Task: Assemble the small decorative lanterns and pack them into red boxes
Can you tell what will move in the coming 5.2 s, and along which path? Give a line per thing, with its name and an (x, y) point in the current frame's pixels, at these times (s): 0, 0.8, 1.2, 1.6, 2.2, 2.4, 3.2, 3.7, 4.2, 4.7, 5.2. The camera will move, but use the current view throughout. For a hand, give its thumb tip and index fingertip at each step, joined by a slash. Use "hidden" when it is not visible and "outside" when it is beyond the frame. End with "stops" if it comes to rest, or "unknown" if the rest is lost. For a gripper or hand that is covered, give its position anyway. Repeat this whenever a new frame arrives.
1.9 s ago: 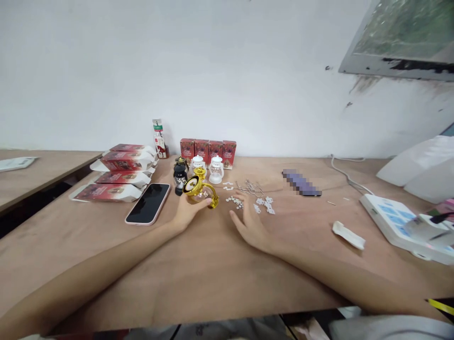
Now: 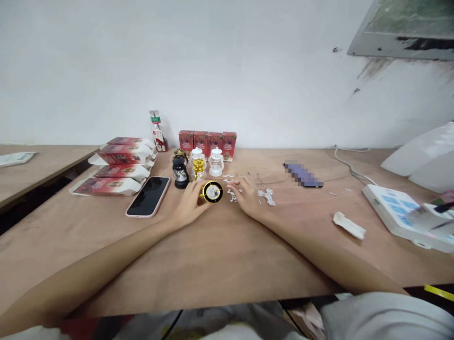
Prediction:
gold mini lantern: (211, 192) (217, 195) (212, 195) (214, 199) (215, 199) (216, 202) (218, 195) stops
left hand: (212, 201)/(212, 184) (210, 204)/(213, 186) (208, 205)/(212, 186) (209, 208)/(214, 189) (212, 209)/(215, 190) (215, 211)/(218, 193) (210, 202)/(215, 186) (207, 200)/(214, 184) (208, 201)/(215, 184) stops
right hand: (229, 185)/(227, 189) (235, 193)/(228, 193) (231, 200)/(230, 199) (231, 199)/(231, 199) (236, 193)/(230, 193) (230, 202)/(223, 201) (234, 197)/(236, 198) (236, 198)/(232, 199) (239, 198)/(232, 199) (239, 196)/(232, 197) (239, 191)/(233, 190)

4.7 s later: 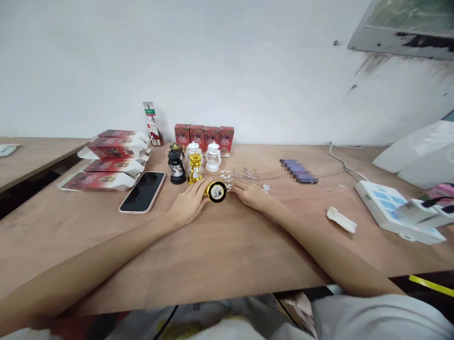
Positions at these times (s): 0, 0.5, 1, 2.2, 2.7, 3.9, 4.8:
gold mini lantern: (215, 191) (216, 192) (217, 194) (219, 200) (220, 199) (216, 194) (218, 199)
small white battery cover: hidden hidden hidden hidden hidden (242, 173) (223, 200)
left hand: (205, 197)/(211, 180) (207, 197)/(212, 180) (209, 199)/(214, 182) (207, 199)/(218, 187) (209, 200)/(217, 185) (209, 199)/(214, 182) (212, 202)/(217, 186)
right hand: (235, 191)/(228, 192) (235, 187)/(229, 185) (226, 198)/(220, 196) (220, 202)/(228, 188) (219, 204)/(223, 191) (240, 173)/(240, 178) (226, 195)/(222, 197)

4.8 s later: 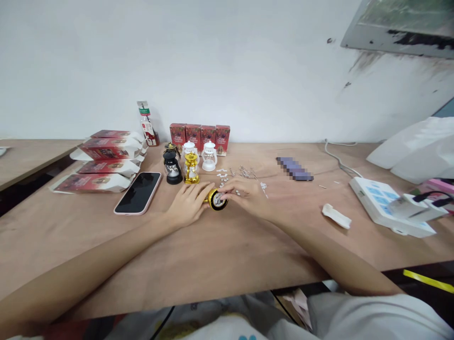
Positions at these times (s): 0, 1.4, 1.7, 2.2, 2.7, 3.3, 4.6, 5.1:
right hand: (221, 195)/(217, 197) (223, 194)/(220, 202) (218, 197)/(218, 194) (220, 203)/(217, 196) (225, 202)/(216, 194) (235, 180)/(231, 181) (231, 171)/(230, 175) (223, 200)/(225, 203)

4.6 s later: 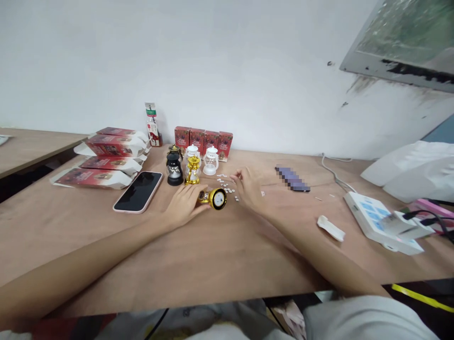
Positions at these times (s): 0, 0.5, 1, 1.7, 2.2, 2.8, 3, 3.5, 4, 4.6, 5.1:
small white battery cover: (219, 198) (218, 199) (219, 201) (219, 201) hidden hidden hidden (215, 204) stops
right hand: (232, 176)/(231, 180) (223, 205)/(224, 208) (223, 205)/(225, 208) (221, 207)/(224, 209) (222, 207)/(224, 210) (220, 210)/(226, 212) (220, 213)/(224, 212) (248, 180)/(248, 182) (243, 177)/(242, 180) (256, 165)/(257, 170) (255, 168)/(257, 171)

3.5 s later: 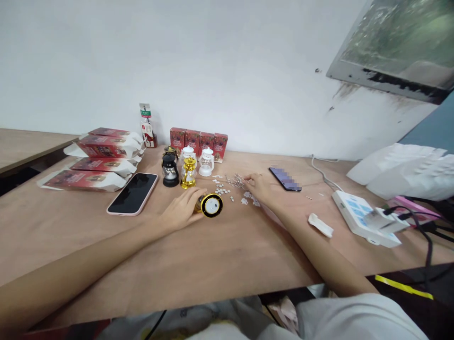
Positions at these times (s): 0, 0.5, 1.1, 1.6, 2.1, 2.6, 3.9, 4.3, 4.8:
gold mini lantern: (209, 204) (209, 204) (206, 204) (207, 205) (185, 202) (186, 195) (195, 201) stops
small white battery cover: (211, 205) (212, 206) (208, 206) (210, 207) (185, 204) hidden hidden hidden hidden
thin wire lantern handle: hidden hidden (249, 176) (251, 177) (219, 212) (218, 218) (219, 208) stops
left hand: (204, 212)/(208, 193) (205, 212)/(209, 195) (205, 214)/(206, 192) (206, 214)/(206, 193) (193, 208)/(189, 190) (183, 193)/(170, 187) (190, 198)/(184, 191) (191, 197)/(188, 189) (189, 198)/(190, 191)
right hand: (243, 181)/(243, 182) (238, 178)/(238, 181) (251, 166)/(252, 171) (249, 169)/(251, 172) (219, 199)/(221, 203) (212, 229)/(213, 213) (210, 217)/(216, 198) (210, 217)/(215, 198) (210, 220)/(213, 203)

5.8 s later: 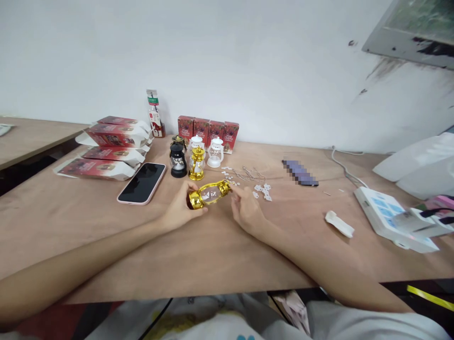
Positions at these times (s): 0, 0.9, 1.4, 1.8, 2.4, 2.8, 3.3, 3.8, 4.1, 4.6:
gold mini lantern: (209, 195) (217, 201) (221, 191) stops
red carton with white flaps: (94, 169) (94, 169) (88, 176) (113, 198) (165, 215) (167, 209) (168, 209) (166, 213) stops
left hand: (209, 211)/(197, 193) (195, 222)/(202, 201) (101, 185)/(105, 177) (144, 197)/(136, 186) (189, 240)/(198, 201) (186, 226)/(197, 218) (187, 228)/(195, 214) (192, 233)/(194, 209) (192, 233)/(192, 212) (186, 235)/(191, 221)
right hand: (233, 200)/(227, 186) (213, 228)/(202, 222) (218, 223)/(206, 219) (206, 233)/(202, 216) (208, 226)/(210, 234) (211, 228)/(199, 225) (206, 225)/(208, 232) (205, 232)/(205, 243) (210, 227)/(205, 225) (210, 235)/(202, 222)

